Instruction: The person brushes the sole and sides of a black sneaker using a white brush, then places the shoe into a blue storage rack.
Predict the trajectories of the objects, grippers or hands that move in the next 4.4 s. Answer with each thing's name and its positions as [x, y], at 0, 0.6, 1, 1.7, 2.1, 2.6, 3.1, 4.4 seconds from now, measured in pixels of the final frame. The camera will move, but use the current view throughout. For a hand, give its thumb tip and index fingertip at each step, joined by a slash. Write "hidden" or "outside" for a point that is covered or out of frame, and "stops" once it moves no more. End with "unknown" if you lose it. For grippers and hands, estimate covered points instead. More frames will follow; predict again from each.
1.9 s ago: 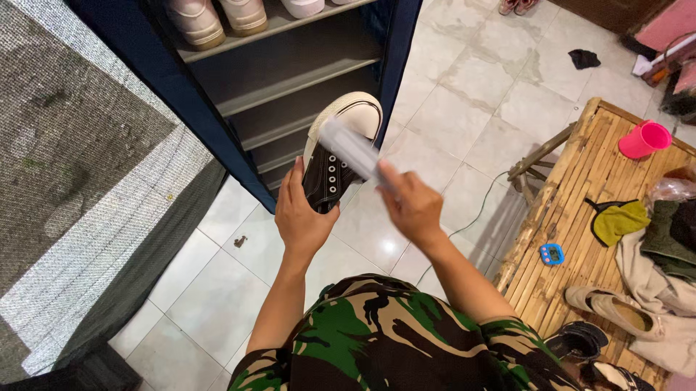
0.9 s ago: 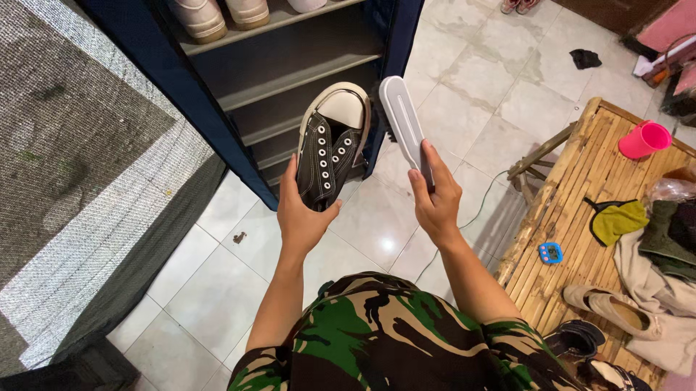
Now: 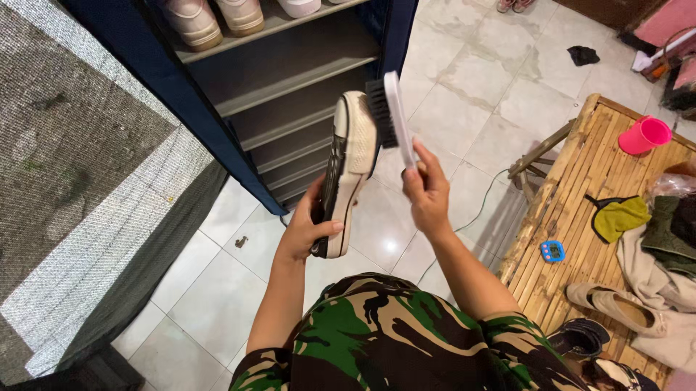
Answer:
black sneaker with white toe cap: [346, 172] [325, 168] [335, 166] [276, 139] [273, 141] [262, 143] [232, 149] [222, 162]
white shoe brush: [396, 122] [352, 163] [379, 102] [328, 194] [324, 177] [321, 169] [303, 180] [309, 199]
left hand: [340, 227]/[331, 174] [316, 205]/[331, 176] [334, 208]/[343, 179] [266, 164]/[300, 151] [266, 160]/[293, 147] [264, 160]/[272, 142] [254, 169]/[238, 157] [245, 188]/[221, 175]
right hand: [407, 173]/[415, 144] [370, 196]/[377, 167] [391, 145]/[400, 117] [355, 219]/[353, 191] [351, 208]/[349, 179] [345, 203]/[346, 172] [332, 211]/[328, 187] [339, 222]/[334, 200]

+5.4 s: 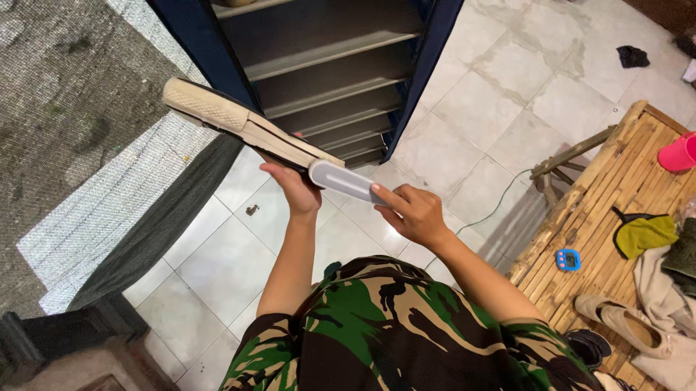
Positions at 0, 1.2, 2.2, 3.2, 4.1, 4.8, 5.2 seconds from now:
black sneaker with white toe cap: [252, 129] [291, 143] [287, 138] [313, 136] [324, 138] [321, 150] [307, 147]
white shoe brush: [351, 184] [361, 176] [346, 217] [355, 187] [358, 185] [360, 160] [349, 209]
left hand: [260, 170]/[263, 133] [291, 157]/[302, 137] [266, 147]/[283, 122] [294, 159]/[324, 118] [324, 178]/[326, 143] [303, 180]/[348, 132] [283, 178]/[330, 146]
right hand: [377, 206]/[373, 185] [371, 208]/[381, 185] [363, 236]/[369, 214] [376, 216]/[377, 193] [394, 199]/[382, 187] [380, 192]/[384, 163] [371, 226]/[369, 203]

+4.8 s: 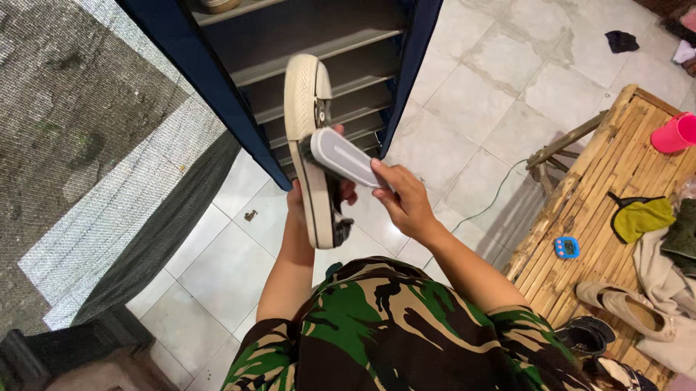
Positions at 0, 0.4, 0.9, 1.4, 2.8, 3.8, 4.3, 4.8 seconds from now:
black sneaker with white toe cap: [311, 152] [298, 150] [338, 164] [339, 163] [323, 137] [316, 165] [317, 160] [315, 166]
white shoe brush: [351, 161] [342, 210] [360, 155] [368, 148] [348, 179] [360, 154] [370, 144] [347, 150]
left hand: [293, 183]/[338, 133] [275, 182]/[321, 148] [327, 192]/[330, 157] [347, 196]/[329, 136] [335, 177]/[296, 124] [329, 188]/[305, 139] [324, 184]/[302, 143] [335, 188]/[323, 154]
right hand: [373, 192]/[375, 163] [366, 226]/[362, 203] [383, 183]/[387, 160] [399, 175]/[404, 150] [384, 202]/[376, 182] [393, 182]/[396, 154] [401, 177]/[398, 149] [369, 181]/[376, 152]

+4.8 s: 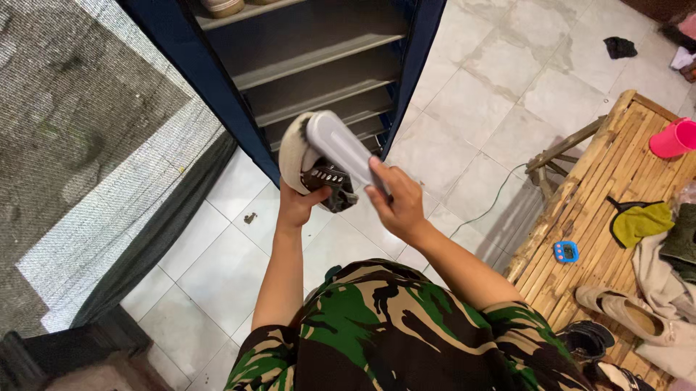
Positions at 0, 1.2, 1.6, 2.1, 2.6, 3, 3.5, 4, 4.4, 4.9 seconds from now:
black sneaker with white toe cap: [314, 168] [274, 150] [264, 150] [249, 158] [321, 163] [289, 155] [309, 170] [314, 175] [313, 160] [327, 160]
white shoe brush: [347, 152] [341, 163] [330, 188] [369, 183] [350, 155] [348, 192] [353, 144] [356, 153] [350, 147] [377, 134]
left hand: [334, 190]/[322, 156] [238, 182]/[269, 132] [231, 190]/[251, 130] [197, 187]/[217, 127] [274, 167]/[312, 143] [243, 168]/[276, 133] [276, 168]/[304, 146] [307, 176]/[300, 147] [324, 166]/[306, 147] [313, 168]/[306, 152]
right hand: [369, 183]/[376, 154] [362, 197]/[367, 171] [359, 211]/[361, 184] [387, 210]/[388, 183] [371, 187]/[377, 163] [372, 214]/[368, 193] [376, 179]/[380, 150] [374, 188]/[379, 161] [375, 188]/[377, 162] [404, 169]/[405, 138]

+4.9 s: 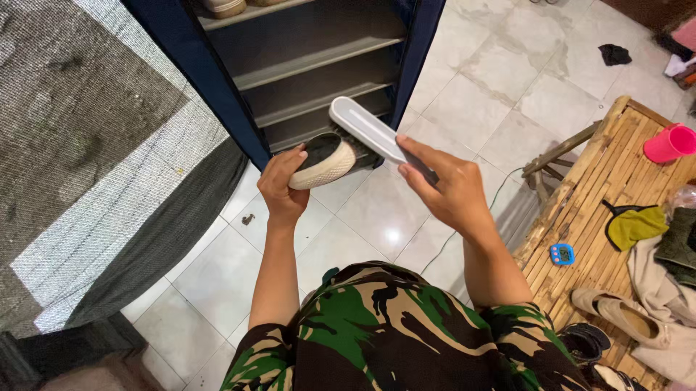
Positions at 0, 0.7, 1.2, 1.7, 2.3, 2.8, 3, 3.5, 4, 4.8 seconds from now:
black sneaker with white toe cap: [326, 162] [301, 162] [302, 176] [265, 167] [320, 173] [259, 159] [250, 159] [324, 172] [268, 157] [295, 153]
white shoe brush: [376, 136] [349, 139] [331, 142] [354, 190] [315, 134] [349, 188] [360, 193] [328, 125] [325, 184] [319, 173]
left hand: [312, 170]/[305, 154] [314, 167]/[289, 151] [288, 166]/[282, 146] [238, 159]/[250, 146] [318, 162]/[303, 141] [213, 158]/[235, 134] [199, 161]/[227, 134] [297, 160]/[301, 145] [230, 160]/[233, 138] [265, 155]/[278, 140]
right hand: [403, 171]/[404, 139] [367, 181]/[373, 151] [356, 179]/[357, 149] [379, 208]/[369, 185] [352, 166]/[349, 139] [374, 211]/[368, 186] [385, 215]/[377, 191] [351, 164]/[356, 135] [350, 205]/[342, 183] [342, 204]/[341, 178]

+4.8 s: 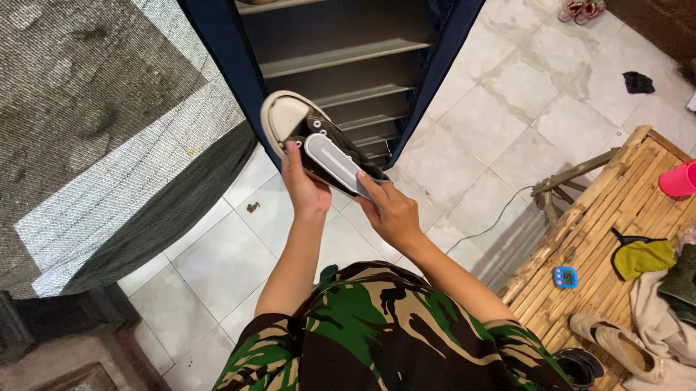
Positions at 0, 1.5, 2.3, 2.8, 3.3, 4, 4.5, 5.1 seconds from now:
black sneaker with white toe cap: [318, 144] [300, 146] [294, 153] [330, 171] [304, 166] [306, 143] [304, 140] [263, 142]
white shoe brush: [340, 167] [351, 160] [359, 184] [356, 123] [362, 168] [359, 166] [340, 164] [371, 195]
left hand: [288, 144]/[301, 130] [252, 165]/[268, 141] [243, 160]/[262, 133] [307, 161]/[318, 141] [257, 157]/[277, 132] [297, 157]/[285, 126] [298, 153]/[276, 124] [257, 153]/[238, 129]
right hand: [360, 200]/[363, 174] [366, 193]/[374, 168] [379, 213]/[380, 188] [376, 164]/[381, 133] [362, 229]/[374, 177] [357, 220]/[384, 168] [360, 193]/[367, 168] [390, 223]/[391, 194]

